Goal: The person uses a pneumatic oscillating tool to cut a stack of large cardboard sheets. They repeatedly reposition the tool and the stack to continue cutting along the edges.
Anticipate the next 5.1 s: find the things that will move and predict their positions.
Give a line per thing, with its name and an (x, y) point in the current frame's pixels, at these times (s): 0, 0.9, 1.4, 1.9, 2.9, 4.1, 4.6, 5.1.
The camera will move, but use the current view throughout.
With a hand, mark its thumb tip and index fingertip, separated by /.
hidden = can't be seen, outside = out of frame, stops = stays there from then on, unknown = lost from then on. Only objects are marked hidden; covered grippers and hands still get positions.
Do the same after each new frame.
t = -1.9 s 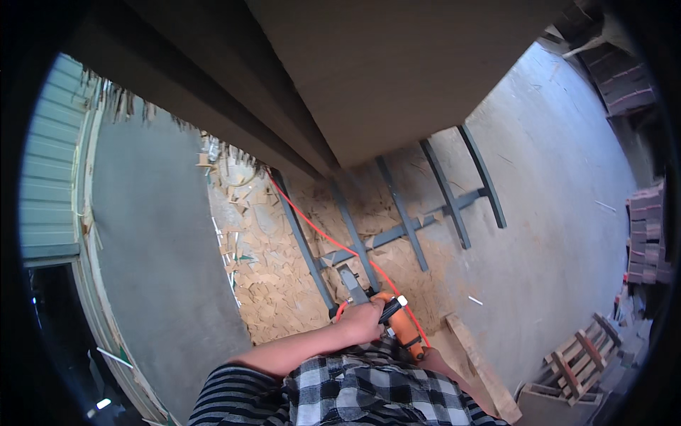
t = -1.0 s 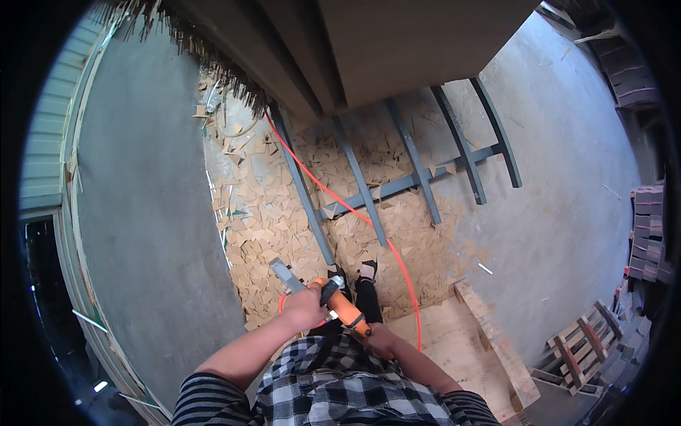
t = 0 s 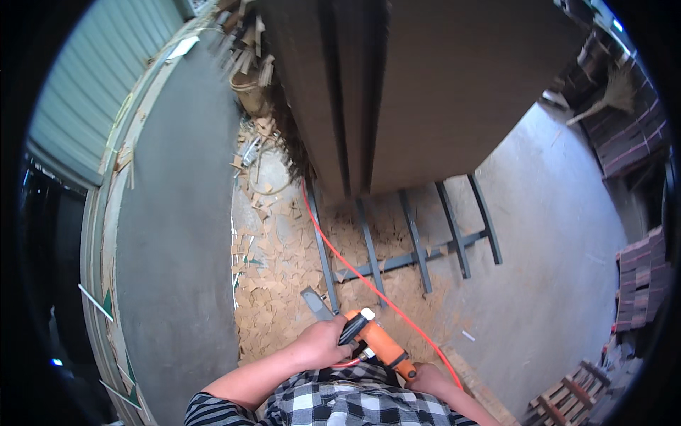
orange pneumatic cardboard stripping tool: (367, 333) (538, 145) (557, 75) (520, 35) (508, 43) (542, 42) (539, 39) (530, 27)
left hand: (354, 349)/(344, 330) (580, 181)/(573, 153) (590, 63)/(594, 50) (548, 27)/(545, 7) (561, 48)/(558, 35) (569, 22)/(568, 15) (564, 19)/(559, 12) (557, 1)/outside
right hand: (406, 384)/(410, 378) (528, 245)/(529, 240) (534, 173)/(538, 168) (504, 140)/(510, 132) (493, 155)/(500, 156) (537, 147)/(533, 138) (535, 147)/(533, 143) (529, 135)/(525, 128)

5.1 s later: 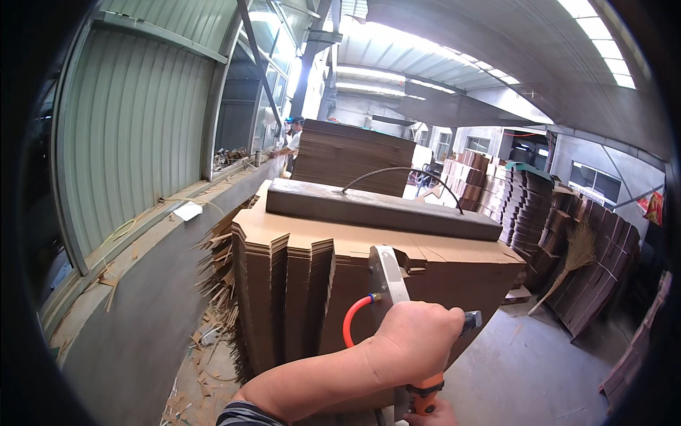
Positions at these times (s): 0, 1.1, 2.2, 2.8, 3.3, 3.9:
orange pneumatic cardboard stripping tool: (420, 346) (386, 379) (345, 420) outside (336, 423) outside
left hand: (434, 342)/(436, 333) (390, 375)/(401, 360) outside/(350, 416) outside outside/(349, 422) outside/(341, 425)
right hand: (409, 417)/(411, 410) outside outside outside outside outside

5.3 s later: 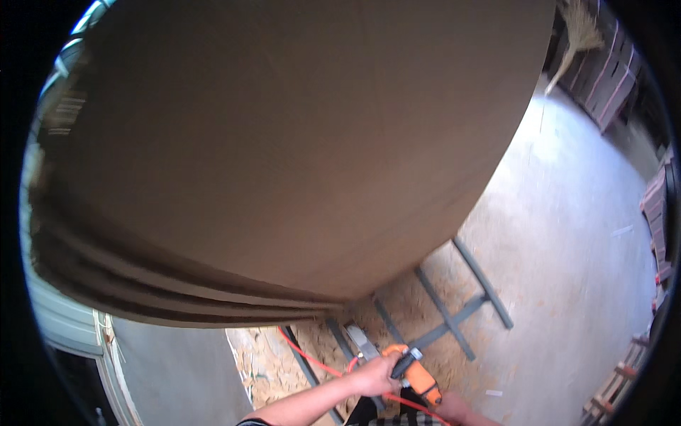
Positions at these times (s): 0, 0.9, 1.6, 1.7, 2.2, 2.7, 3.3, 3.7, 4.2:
orange pneumatic cardboard stripping tool: (400, 361) outside outside outside (390, 370) (386, 344) (527, 423) hidden hidden
right hand: (430, 409)/(436, 402) (469, 423)/(485, 407) outside outside (439, 412)/(445, 404) (431, 414)/(436, 394) (476, 410)/(488, 394) outside/(544, 401) outside

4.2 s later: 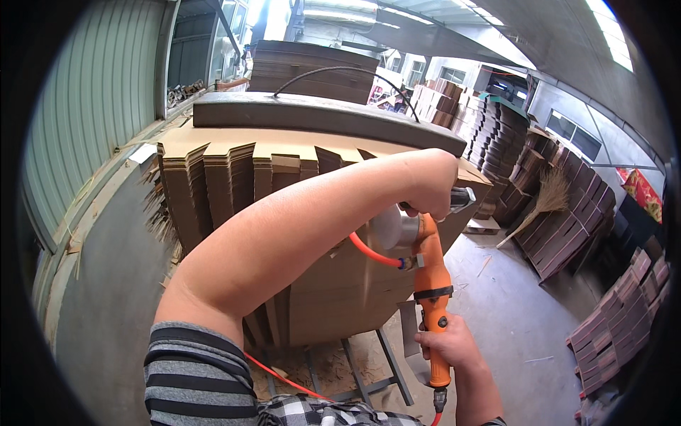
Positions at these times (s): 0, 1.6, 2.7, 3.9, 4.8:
orange pneumatic cardboard stripping tool: (426, 250) (385, 299) (368, 315) (339, 328) (324, 341)
left hand: (430, 212)/(432, 206) (385, 289)/(389, 278) (370, 314)/(372, 302) (332, 323)/(331, 313) (318, 338)/(317, 332)
right hand: (417, 336)/(425, 332) (378, 367)/(384, 364) (365, 376)/(372, 372) (334, 386)/(338, 381) (328, 386)/(332, 383)

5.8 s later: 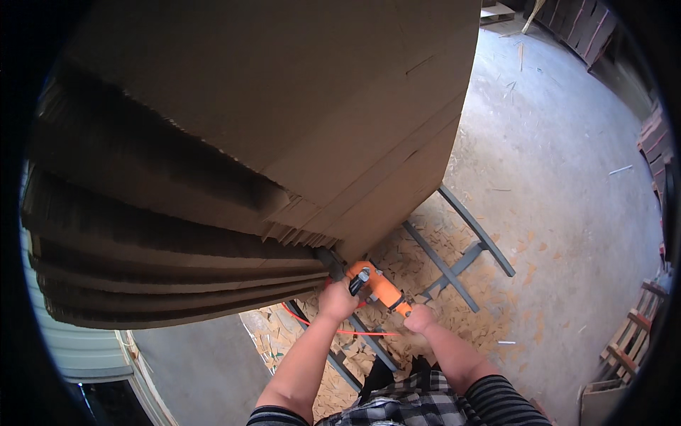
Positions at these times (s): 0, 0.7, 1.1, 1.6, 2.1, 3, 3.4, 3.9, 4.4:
orange pneumatic cardboard stripping tool: (372, 280) (377, 276) (379, 277) (381, 276) (379, 277) (405, 271) (394, 267) stops
left hand: (358, 296)/(351, 288) (365, 291)/(358, 281) (368, 288)/(360, 278) (367, 282)/(362, 273) (359, 279)/(356, 269) (409, 378)/(397, 349) (364, 322)/(363, 289) (374, 302)/(373, 277) (374, 292)/(369, 275)
right hand: (409, 320)/(412, 314) (411, 312)/(414, 307) (412, 309)/(414, 305) (411, 309)/(413, 304) (400, 315)/(404, 315) (439, 329)/(445, 321) (423, 328)/(431, 321) (430, 311)/(434, 307) (430, 313)/(434, 306)

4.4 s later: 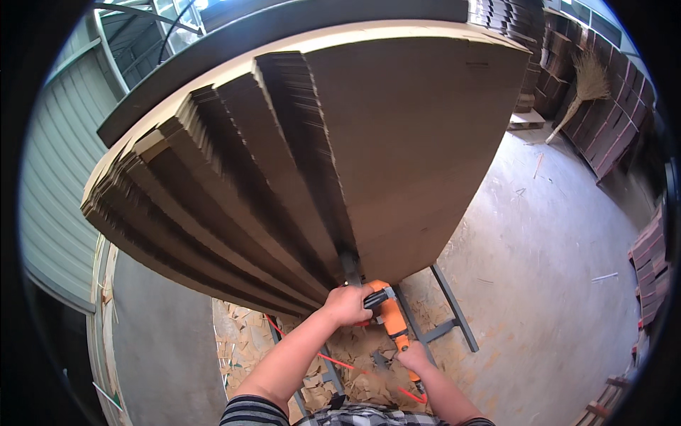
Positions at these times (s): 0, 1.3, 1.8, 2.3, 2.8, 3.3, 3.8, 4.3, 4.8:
orange pneumatic cardboard stripping tool: (386, 306) (382, 308) (379, 309) (378, 313) (380, 314) (385, 340) (413, 377) (487, 293) (552, 220)
left hand: (368, 314)/(368, 302) (373, 312)/(369, 302) (368, 315)/(365, 303) (367, 312)/(366, 303) (366, 311)/(366, 302) (372, 333)/(371, 327) (399, 381)/(396, 370) (492, 362)/(510, 324) (613, 246)/(611, 212)
right hand: (398, 355)/(403, 352) (395, 354)/(398, 350) (395, 350)/(397, 347) (393, 351)/(394, 350) (391, 349)/(394, 348) (396, 379)/(399, 381) (430, 424)/(435, 421) (471, 366)/(474, 362) (523, 315)/(521, 310)

